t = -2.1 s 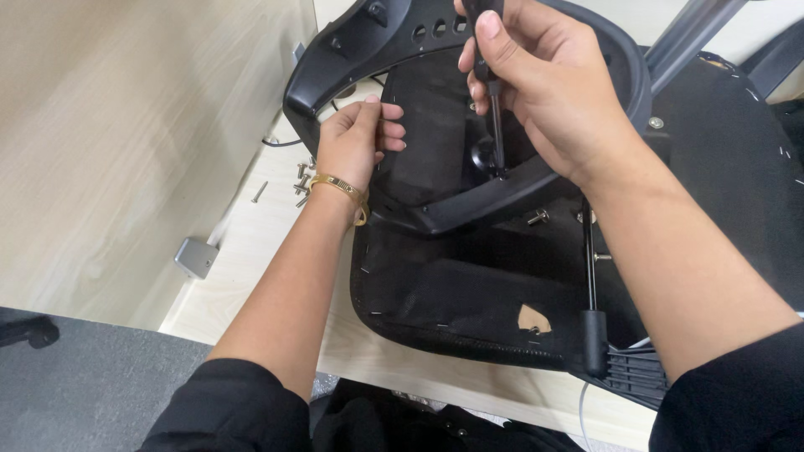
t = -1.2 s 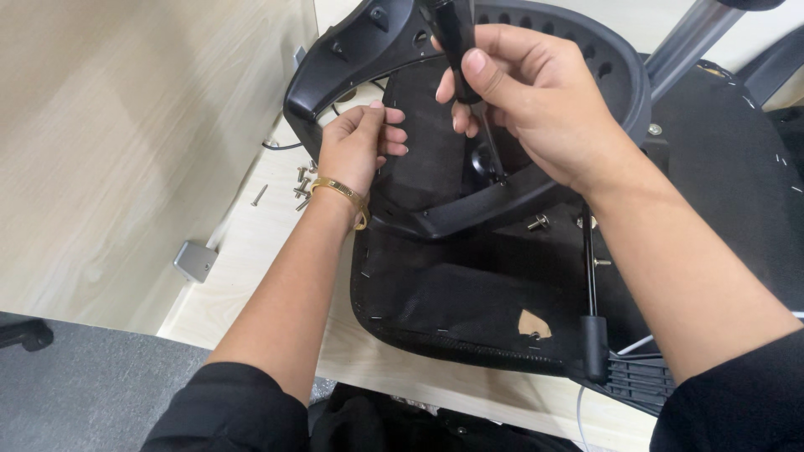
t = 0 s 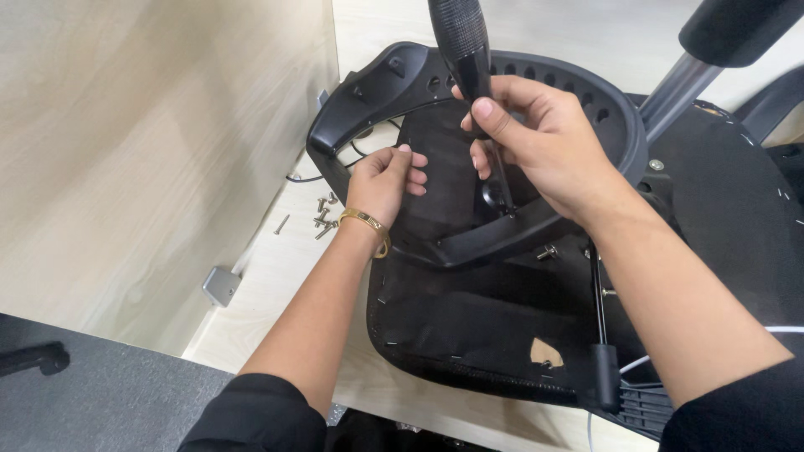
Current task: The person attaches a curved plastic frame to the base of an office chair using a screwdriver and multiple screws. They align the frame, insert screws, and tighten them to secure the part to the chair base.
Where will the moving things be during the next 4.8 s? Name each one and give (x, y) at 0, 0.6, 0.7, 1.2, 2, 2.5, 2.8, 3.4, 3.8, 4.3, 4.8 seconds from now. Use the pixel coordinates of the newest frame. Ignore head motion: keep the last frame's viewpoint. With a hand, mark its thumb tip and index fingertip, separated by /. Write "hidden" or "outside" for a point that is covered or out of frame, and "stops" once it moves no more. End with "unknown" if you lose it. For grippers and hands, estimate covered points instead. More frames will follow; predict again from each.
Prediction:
black-handled screwdriver: (475, 83) (480, 83) (477, 82) (486, 78) (485, 80) (488, 72) (498, 74) (495, 76) (486, 77) (483, 78) (479, 83)
left hand: (406, 146)/(421, 164) (443, 210)/(437, 222) (433, 218)/(432, 219) (424, 202)/(421, 212) stops
right hand: (478, 106)/(458, 95) (478, 112)/(462, 96) (480, 106)/(460, 93) (477, 107)/(465, 94) (499, 81)/(465, 87) (489, 90)/(465, 83) (478, 97)/(469, 88) (477, 99)/(467, 88) (481, 95)/(463, 80) (482, 96)/(464, 85) (480, 104)/(463, 87)

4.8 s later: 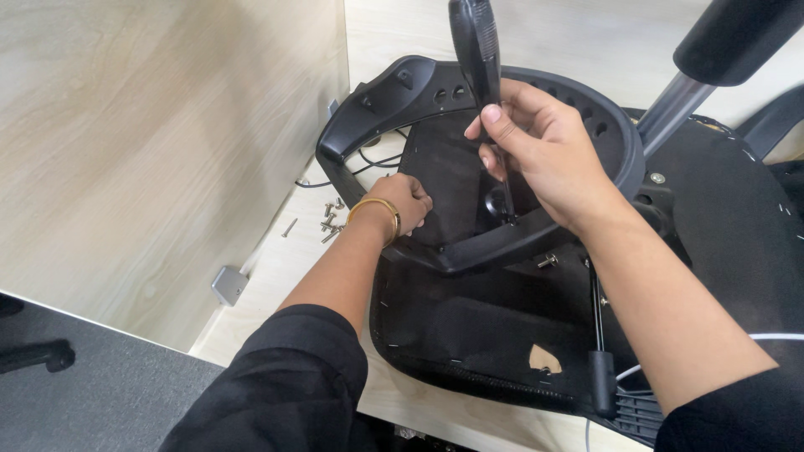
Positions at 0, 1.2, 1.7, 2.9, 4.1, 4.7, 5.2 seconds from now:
black-handled screwdriver: (486, 90) (492, 86) (500, 84) (491, 91) (505, 87) (514, 83) (498, 85)
right hand: (486, 110)/(471, 94) (491, 108)/(474, 101) (491, 100)/(475, 99) (478, 123)/(472, 110) (480, 112)/(475, 102) (504, 89)/(505, 110) (492, 103)/(483, 92)

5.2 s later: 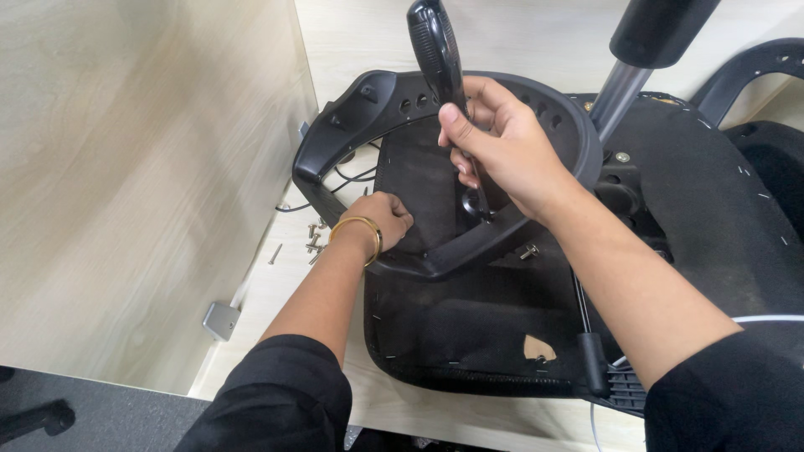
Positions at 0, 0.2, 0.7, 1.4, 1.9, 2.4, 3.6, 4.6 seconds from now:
black-handled screwdriver: (450, 90) (455, 90) (448, 92) (452, 85) (461, 87) (450, 88) (448, 109) (429, 121)
right hand: (445, 109)/(438, 98) (442, 115)/(454, 109) (461, 95)/(436, 106) (453, 97)/(433, 111) (449, 101)/(450, 109) (447, 99)/(432, 102) (454, 91)/(427, 98) (445, 110)/(417, 118)

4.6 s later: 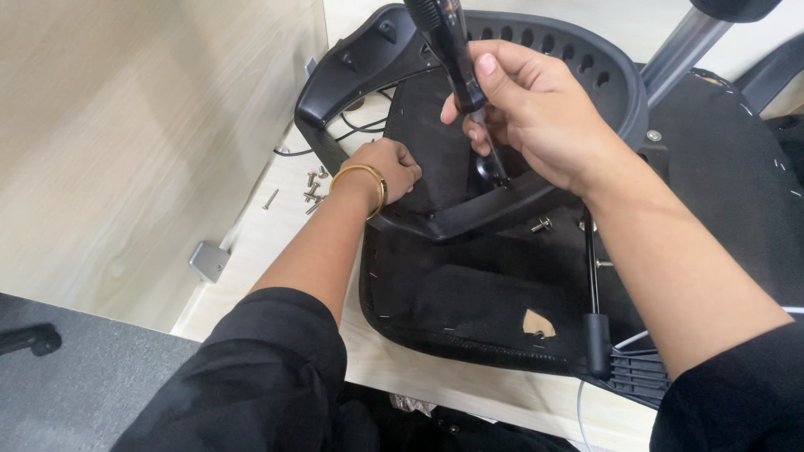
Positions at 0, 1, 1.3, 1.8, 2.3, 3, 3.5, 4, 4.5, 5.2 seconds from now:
black-handled screwdriver: (460, 69) (452, 67) (466, 53) (464, 64) (468, 65) (469, 67) (483, 58) (485, 48) (485, 45) (489, 29)
right hand: (480, 57)/(446, 65) (470, 68)/(447, 78) (470, 58)/(463, 76) (480, 52)/(447, 58) (489, 44)/(443, 79) (490, 49)/(446, 70) (503, 31)/(457, 71) (479, 50)/(476, 66) (515, 21)/(468, 48) (501, 32)/(462, 63)

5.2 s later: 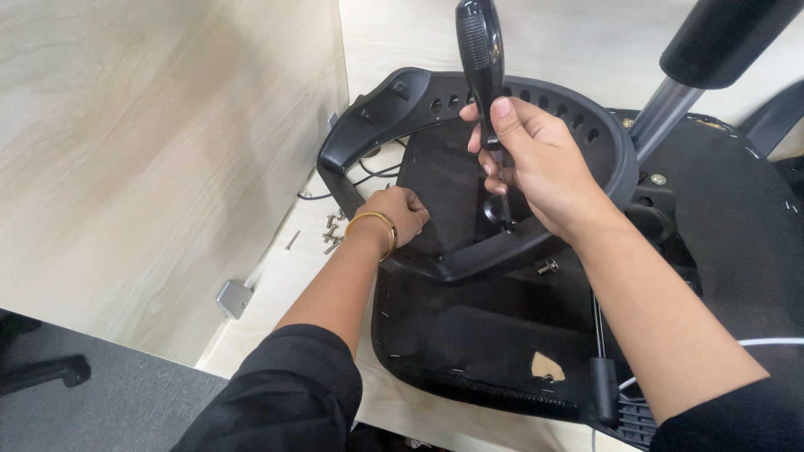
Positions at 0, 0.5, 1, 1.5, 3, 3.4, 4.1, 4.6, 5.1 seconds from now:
black-handled screwdriver: (487, 93) (483, 97) (480, 93) (474, 97) (473, 101) (463, 107) (473, 105) (482, 99) (508, 101)
left hand: (424, 215)/(421, 218) (422, 216)/(419, 220) (416, 220)/(408, 219) (413, 223)/(415, 222) (416, 230)/(423, 233) (406, 250)/(425, 241) (421, 238)/(418, 238) (418, 253)/(429, 240) (441, 254)/(455, 253)
right hand: (498, 96)/(465, 119) (479, 111)/(461, 122) (474, 112)/(462, 104) (476, 111)/(455, 111) (479, 120)/(454, 114) (465, 133)/(452, 124) (478, 118)/(456, 118) (476, 122)/(463, 127) (489, 115)/(492, 149)

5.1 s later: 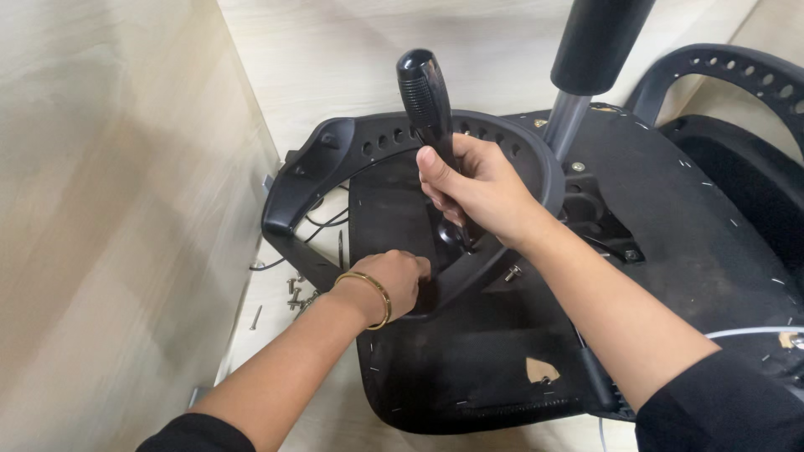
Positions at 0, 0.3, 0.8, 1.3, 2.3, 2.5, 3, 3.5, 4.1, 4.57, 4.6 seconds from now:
black-handled screwdriver: (436, 136) (448, 132) (448, 141) (453, 137) (433, 145) (434, 145) (449, 138) (449, 153) (445, 167) (436, 161) (435, 160)
left hand: (409, 284)/(422, 279) (455, 265)/(457, 218) (463, 219)/(470, 219) (483, 217)/(478, 215) (485, 212)/(464, 199) (487, 215)/(466, 196) (481, 222)/(479, 196) (477, 215)/(475, 206) (481, 217)/(469, 198) (480, 215)/(460, 201) (480, 215)/(459, 203)
right hand: (421, 151)/(432, 180) (432, 148)/(433, 179) (414, 173)/(433, 124) (426, 119)/(438, 4) (419, 124)/(399, 57) (422, 120)/(396, 58) (437, 119)/(418, 52) (470, 147)/(434, 78) (447, 138)/(462, 154) (442, 133)/(427, 139) (448, 133)/(426, 136)

